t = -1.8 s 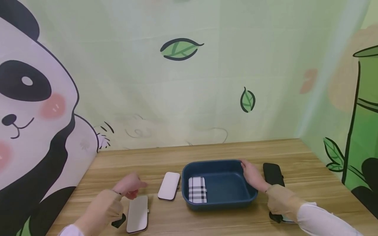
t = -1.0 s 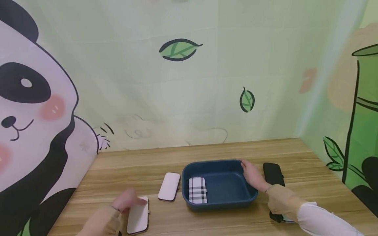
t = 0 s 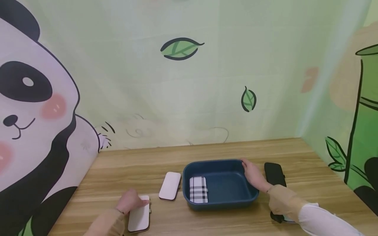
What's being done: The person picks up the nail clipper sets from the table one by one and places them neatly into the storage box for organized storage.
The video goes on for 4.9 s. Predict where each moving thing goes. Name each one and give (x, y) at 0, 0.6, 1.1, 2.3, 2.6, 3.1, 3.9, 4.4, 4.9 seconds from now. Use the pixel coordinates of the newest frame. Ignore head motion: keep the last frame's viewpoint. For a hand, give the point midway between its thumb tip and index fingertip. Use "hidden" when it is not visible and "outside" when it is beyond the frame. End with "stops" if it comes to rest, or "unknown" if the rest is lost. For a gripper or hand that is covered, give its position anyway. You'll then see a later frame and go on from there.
white nail clipper case: (139, 213) (140, 213) (140, 213) (138, 210) (140, 208) (141, 202) (149, 195) (162, 186) (168, 184)
left hand: (145, 196) (145, 195) (146, 194) (142, 190) (144, 188) (144, 184) (151, 176) (162, 169) (167, 165)

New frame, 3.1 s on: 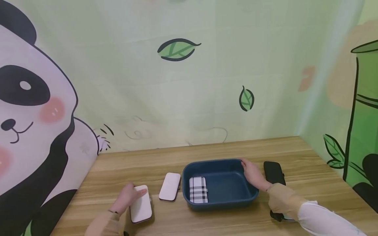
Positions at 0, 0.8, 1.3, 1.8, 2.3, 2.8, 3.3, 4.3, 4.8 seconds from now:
white nail clipper case: (141, 204) (149, 196) (161, 187) (167, 185) (172, 184) (178, 181) (183, 178) (196, 176) (198, 175)
left hand: (143, 185) (151, 177) (161, 170) (167, 166) (171, 165) (178, 164) (182, 161) (195, 159) (196, 158)

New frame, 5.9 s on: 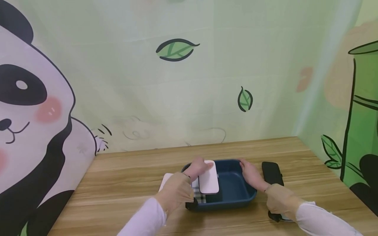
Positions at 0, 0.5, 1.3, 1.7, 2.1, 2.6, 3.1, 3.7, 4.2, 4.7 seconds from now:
white nail clipper case: (209, 177) (214, 181) (217, 186) (216, 187) stops
left hand: (205, 160) (210, 162) (210, 164) (209, 166) (211, 169) (212, 173) (211, 170) stops

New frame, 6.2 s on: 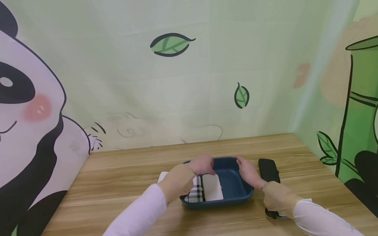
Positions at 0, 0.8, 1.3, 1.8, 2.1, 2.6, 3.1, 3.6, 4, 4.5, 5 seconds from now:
white nail clipper case: (162, 176) (162, 176) (162, 176) (162, 176) (162, 176) (162, 176) (162, 176) (162, 176) (164, 187) stops
left hand: (209, 168) (207, 163) (201, 158) (188, 155) (180, 155) (172, 158) (169, 162) (166, 168) (165, 171) (166, 175) (167, 175)

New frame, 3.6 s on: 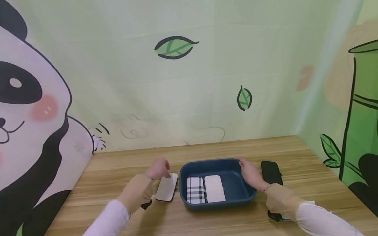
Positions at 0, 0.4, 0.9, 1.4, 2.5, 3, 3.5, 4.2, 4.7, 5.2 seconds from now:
white nail clipper case: (167, 187) (167, 187) (167, 187) (167, 188) (168, 187) (168, 187) (169, 187) (162, 188) (158, 184) (156, 181)
left hand: (169, 169) (168, 172) (169, 176) (169, 176) (170, 176) (171, 176) (172, 176) (164, 172) (160, 169) (155, 166)

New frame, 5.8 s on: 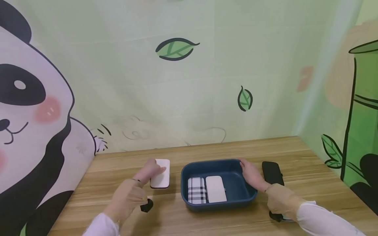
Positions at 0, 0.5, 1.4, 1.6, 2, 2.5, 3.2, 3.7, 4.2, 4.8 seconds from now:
white nail clipper case: (160, 174) (165, 173) (179, 169) (182, 168) (190, 168) (195, 169) (207, 171) (213, 172) (218, 173) (222, 176)
left hand: (161, 163) (165, 161) (179, 159) (182, 158) (188, 156) (189, 156) (200, 156) (205, 158) (209, 158) (211, 159)

